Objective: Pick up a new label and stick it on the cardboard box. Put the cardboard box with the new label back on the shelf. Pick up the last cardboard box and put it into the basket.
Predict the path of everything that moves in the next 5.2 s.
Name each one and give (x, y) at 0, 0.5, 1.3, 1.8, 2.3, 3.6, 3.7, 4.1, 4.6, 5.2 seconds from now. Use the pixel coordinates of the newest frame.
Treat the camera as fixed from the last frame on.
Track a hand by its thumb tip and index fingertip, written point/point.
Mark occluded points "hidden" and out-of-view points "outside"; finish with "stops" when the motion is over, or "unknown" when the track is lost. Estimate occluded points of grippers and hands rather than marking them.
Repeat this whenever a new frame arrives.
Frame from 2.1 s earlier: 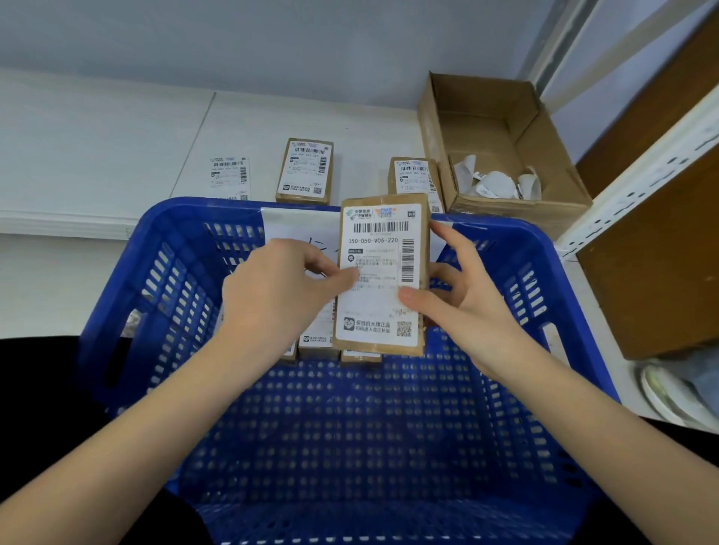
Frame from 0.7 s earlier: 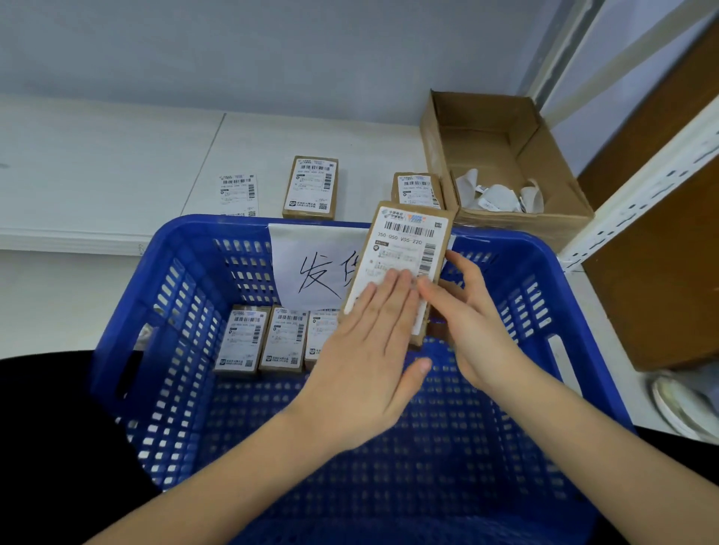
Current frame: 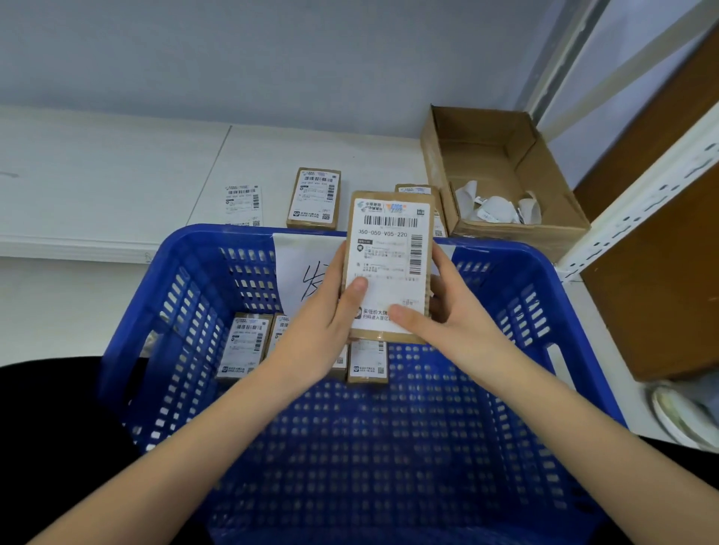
small labeled cardboard box: (389, 266) (360, 267) (243, 201) (246, 197) (247, 213) (420, 356) (418, 359) (412, 365) (409, 363) (408, 351)
small labeled cardboard box: (315, 198) (315, 198) (315, 198) (315, 194) (329, 168) (471, 356) (466, 359) (452, 370) (450, 367) (446, 353)
left hand: (369, 280)/(366, 234) (377, 259)/(329, 201) (274, 204)/(209, 136) (270, 196)/(216, 170) (274, 211)/(221, 183) (446, 361)/(400, 330) (443, 363)/(401, 336) (437, 365)/(394, 342) (427, 380)/(419, 350) (427, 364)/(416, 337)
right hand: (385, 311)/(412, 235) (364, 326)/(390, 237) (318, 209)/(320, 197) (284, 213)/(320, 186) (302, 184)/(336, 146) (448, 375)/(478, 345) (445, 376)/(474, 349) (437, 385)/(461, 356) (433, 389)/(444, 355) (434, 377)/(439, 343)

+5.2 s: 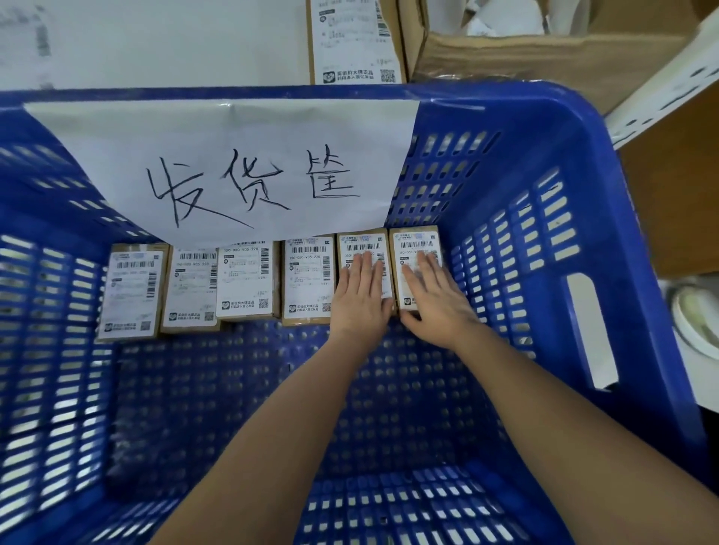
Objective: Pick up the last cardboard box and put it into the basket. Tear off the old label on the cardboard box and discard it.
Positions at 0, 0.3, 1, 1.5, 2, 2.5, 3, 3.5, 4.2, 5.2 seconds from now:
small labeled cardboard box: (355, 40) (355, 40) (355, 40) (343, 23) (296, 33) outside (241, 26) (254, 300) (265, 339) (263, 339)
old white shipping label: (354, 40) (354, 40) (354, 40) (340, 8) (293, 13) outside (232, 12) (247, 310) (254, 347) (246, 358)
left hand: (390, 291)/(375, 254) (374, 285)/(371, 243) (229, 96)/outside (230, 32)/outside (217, 25)/outside outside (114, 110)/outside (146, 485)/(39, 211) (162, 522)/(96, 275) outside/(114, 299)
right hand: (399, 306)/(407, 259) (401, 283)/(406, 250) (318, 115)/(331, 51) (298, 13)/outside (267, 53)/outside (226, 11)/outside (228, 145)/outside (140, 526)/(137, 293) (74, 527)/(117, 455) (74, 529)/(142, 454)

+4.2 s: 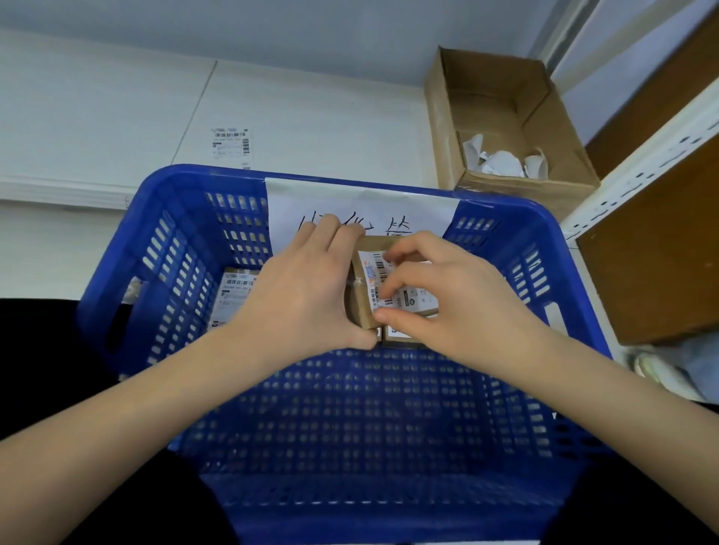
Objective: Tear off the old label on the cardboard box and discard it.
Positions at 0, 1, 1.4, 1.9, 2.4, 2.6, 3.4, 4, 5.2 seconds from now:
old white shipping label: (402, 288) (401, 290) (405, 277) (402, 268) (411, 270) (414, 268) (411, 264) (407, 277) (409, 273)
left hand: (377, 341)/(357, 243) (374, 344)/(357, 255) (370, 345)/(355, 254) (365, 340)/(354, 242) (374, 338)/(364, 248) (370, 341)/(365, 244) (372, 337)/(363, 243) (368, 354)/(368, 254) (374, 349)/(358, 255)
right hand: (372, 314)/(379, 298) (365, 320)/(382, 304) (385, 327)/(386, 325) (384, 291)/(401, 301) (364, 302)/(386, 317) (372, 295)/(395, 311) (366, 288)/(404, 293) (397, 266)/(418, 287) (404, 262)/(410, 262)

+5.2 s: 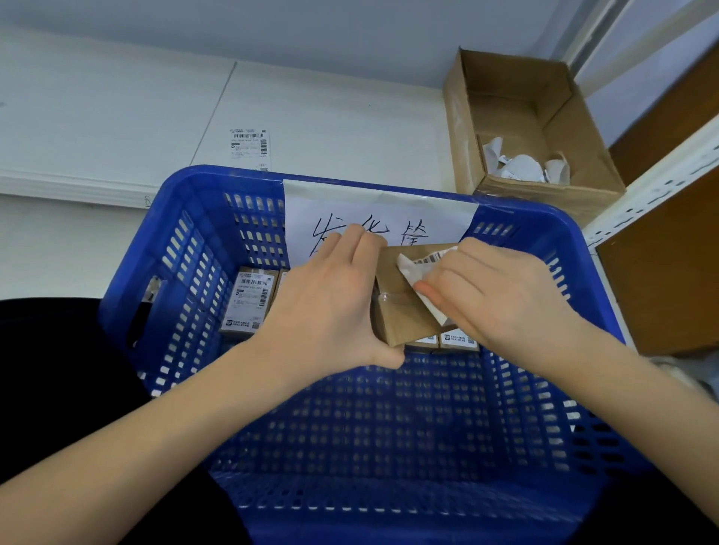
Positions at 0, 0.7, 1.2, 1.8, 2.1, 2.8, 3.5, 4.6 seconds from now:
small labeled cardboard box: (425, 292) (422, 293) (421, 295) (423, 289) (421, 292) (419, 289) (422, 309) (415, 291)
old white shipping label: (428, 280) (426, 285) (424, 296) (424, 288) (419, 295) (422, 287) (420, 315) (419, 290)
left hand: (393, 358)/(377, 261) (382, 367)/(370, 273) (391, 362)/(376, 264) (394, 363)/(361, 274) (390, 359)/(360, 278) (379, 357)/(353, 268) (380, 383)/(359, 294) (378, 365)/(354, 273)
right hand: (425, 270)/(431, 269) (403, 268)/(426, 297) (408, 269)/(432, 305) (426, 262)/(436, 272) (412, 266)/(406, 263) (421, 273)/(413, 276) (452, 331)/(437, 314) (403, 280)/(415, 298)

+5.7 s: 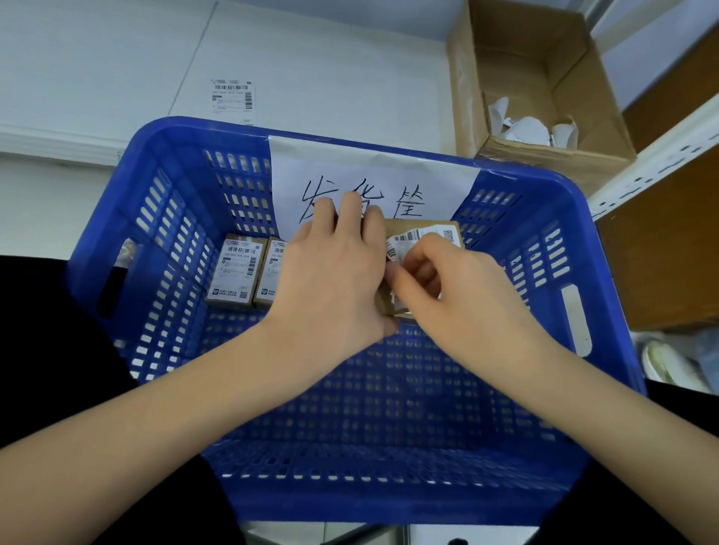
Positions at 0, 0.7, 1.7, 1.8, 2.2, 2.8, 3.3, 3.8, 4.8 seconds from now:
small labeled cardboard box: (413, 267) (416, 262) (407, 237) (405, 242) (401, 244) (404, 253) (416, 270) (413, 250) (407, 261)
old white shipping label: (419, 253) (430, 260) (425, 231) (421, 235) (417, 237) (409, 244) (428, 247) (430, 245) (419, 258)
left hand: (384, 342)/(348, 251) (375, 335)/(347, 245) (384, 297)/(336, 224) (389, 295)/(334, 226) (391, 288)/(334, 228) (370, 326)/(333, 241) (389, 343)/(350, 257) (383, 307)/(349, 227) (368, 345)/(334, 257)
right hand: (379, 258)/(394, 273) (413, 250)/(434, 267) (419, 249)/(433, 260) (416, 253)/(416, 252) (412, 256)/(406, 238) (396, 279)/(377, 263) (390, 239)/(409, 252) (430, 217)/(439, 228) (408, 236)/(417, 260)

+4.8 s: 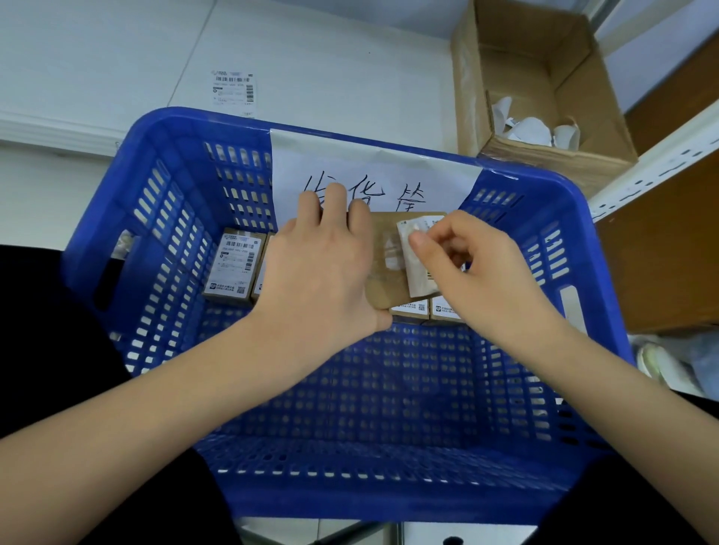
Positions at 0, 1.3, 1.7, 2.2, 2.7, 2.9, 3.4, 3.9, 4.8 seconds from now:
old white shipping label: (421, 255) (417, 263) (427, 252) (442, 257) (432, 263) (422, 263) (430, 264) (421, 258) (426, 254)
left hand: (368, 342)/(335, 253) (382, 314)/(357, 227) (388, 320)/(351, 232) (394, 312)/(355, 227) (391, 329)/(352, 240) (387, 329)/(347, 245) (390, 329)/(353, 249) (385, 321)/(348, 241) (405, 310)/(367, 225)
right hand: (411, 233)/(420, 257) (407, 249)/(416, 270) (394, 260)/(404, 276) (457, 237)/(461, 254) (475, 285)/(460, 266) (452, 289)/(445, 278) (470, 275)/(464, 270) (423, 251)/(420, 252) (419, 244)/(434, 253)

